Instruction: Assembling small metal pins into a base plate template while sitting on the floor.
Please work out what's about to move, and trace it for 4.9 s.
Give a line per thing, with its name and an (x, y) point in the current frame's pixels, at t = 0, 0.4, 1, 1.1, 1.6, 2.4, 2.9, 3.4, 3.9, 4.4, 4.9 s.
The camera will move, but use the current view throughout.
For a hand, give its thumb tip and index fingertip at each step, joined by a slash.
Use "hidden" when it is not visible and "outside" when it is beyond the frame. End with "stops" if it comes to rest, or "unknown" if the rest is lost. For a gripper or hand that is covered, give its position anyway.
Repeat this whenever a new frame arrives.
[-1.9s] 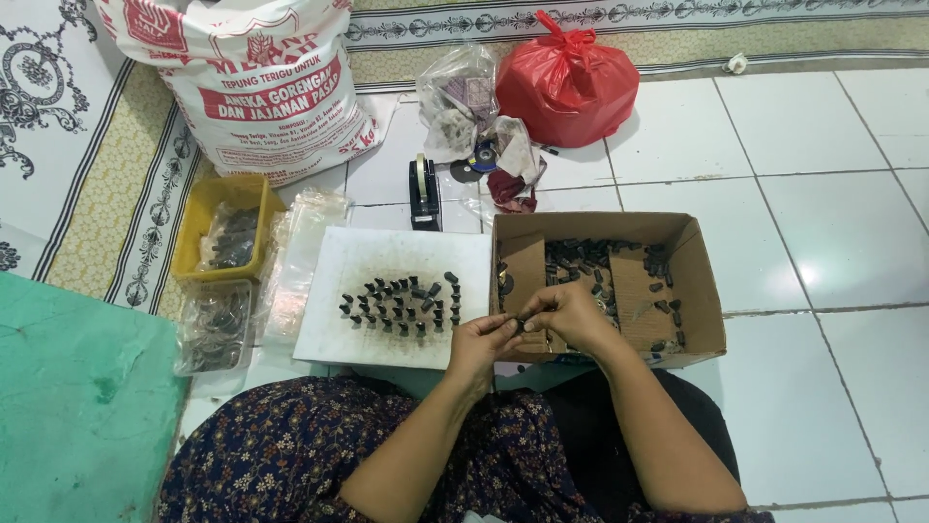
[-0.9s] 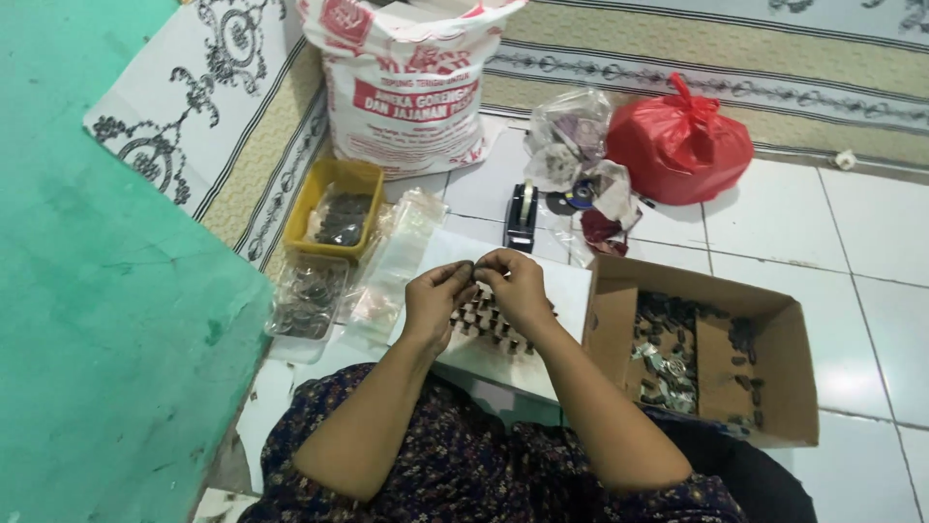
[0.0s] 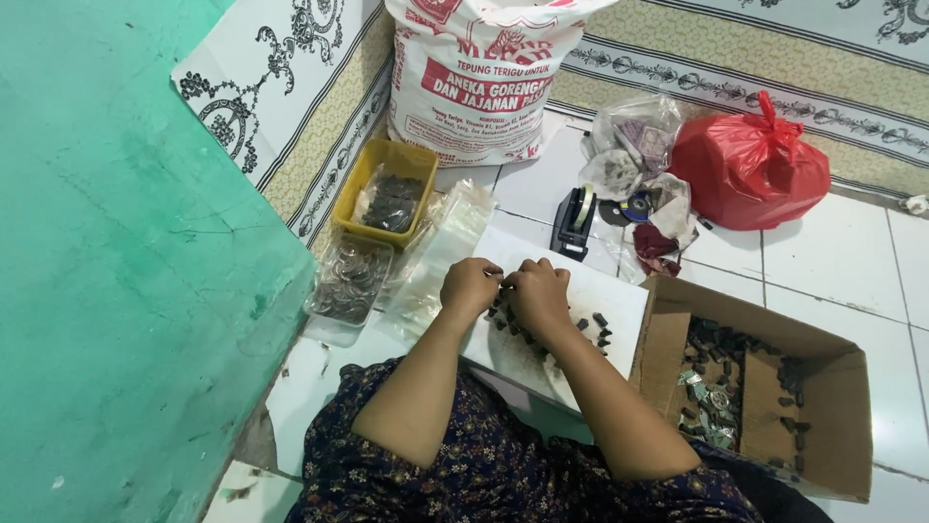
small black pin piece: hidden hidden hidden hidden hidden (727, 354) (754, 347) (731, 349) (713, 357) (691, 373) (687, 379)
small metal clip plate: hidden hidden hidden hidden hidden (724, 362) (696, 374) (692, 358) (685, 360) (684, 377) (683, 382)
left hand: (498, 276)/(498, 271) (521, 268)/(523, 256) (725, 359)/(729, 353) (730, 370)/(730, 366) (712, 364)/(711, 361) (737, 367)/(728, 364) (711, 373)/(682, 359) (696, 358)/(684, 352) (690, 356)/(679, 348) (681, 368)/(668, 359) (686, 376)/(673, 368)
right hand: (515, 290)/(509, 289) (560, 288)/(558, 282) (768, 363)/(768, 359) (758, 372)/(757, 366) (733, 372)/(731, 381) (725, 354)/(720, 350) (757, 350)/(753, 341) (723, 355)/(731, 342) (718, 362)/(722, 347) (710, 379)/(707, 364) (697, 384)/(693, 370)

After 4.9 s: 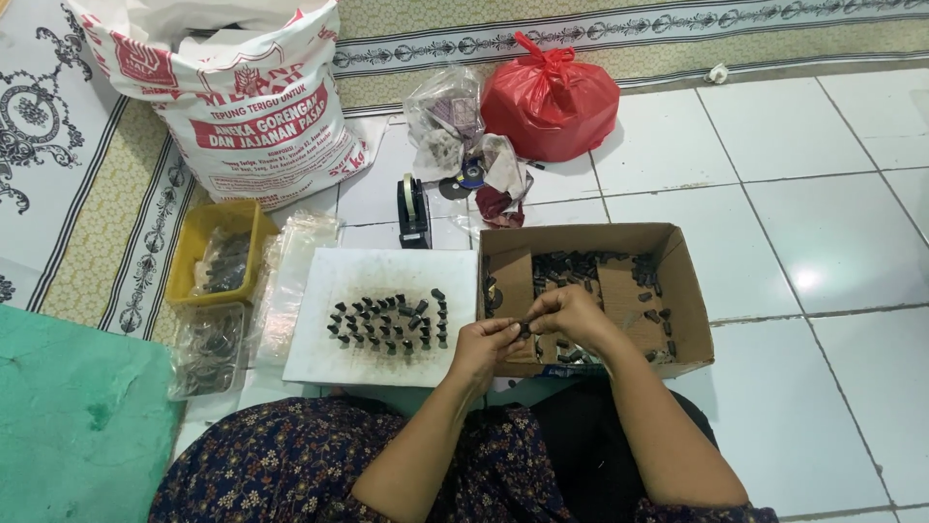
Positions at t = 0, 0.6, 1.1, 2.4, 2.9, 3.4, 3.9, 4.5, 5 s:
small black pin piece: (524, 328) (509, 308) (459, 318) (408, 300) (346, 295) (356, 301) hidden hidden hidden
small metal clip plate: (521, 333) (504, 313) (458, 322) (407, 302) (345, 297) hidden hidden hidden hidden
left hand: (521, 327)/(518, 322) (498, 307)/(500, 305) (455, 326)/(455, 312) (407, 307)/(410, 298) (331, 284)/(333, 278) (336, 292)/(346, 281) (345, 286)/(345, 269) (579, 300)/(583, 291) (568, 296)/(573, 286)
right hand: (528, 331)/(523, 319) (517, 317)/(511, 301) (460, 318)/(460, 310) (400, 304)/(408, 298) (348, 295)/(349, 287) (366, 297)/(361, 296) (423, 272)/(424, 267) (608, 289)/(614, 283) (594, 288)/(596, 292)

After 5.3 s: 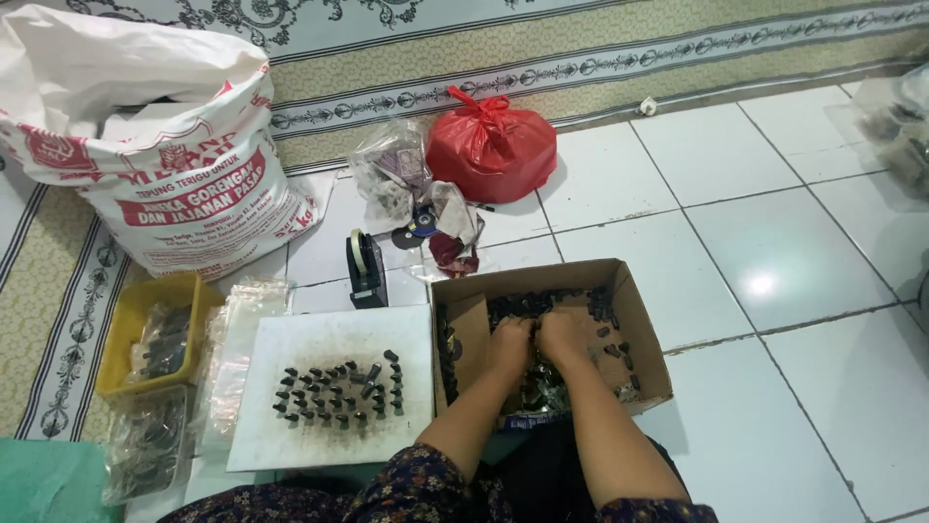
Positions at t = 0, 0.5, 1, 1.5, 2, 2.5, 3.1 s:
small black pin piece: hidden hidden (511, 335) (481, 350) (471, 368) (483, 376) (481, 375)
left hand: (526, 332)/(531, 327) (503, 359)/(503, 354) (473, 379)/(468, 370) (469, 370)/(468, 363) (472, 373)/(469, 367) stops
right hand: (544, 331)/(541, 334) (514, 347)/(518, 349) (511, 340)/(519, 328) (483, 358)/(476, 344) (481, 374)/(471, 361) (483, 381)/(482, 371) (479, 385)/(480, 372)

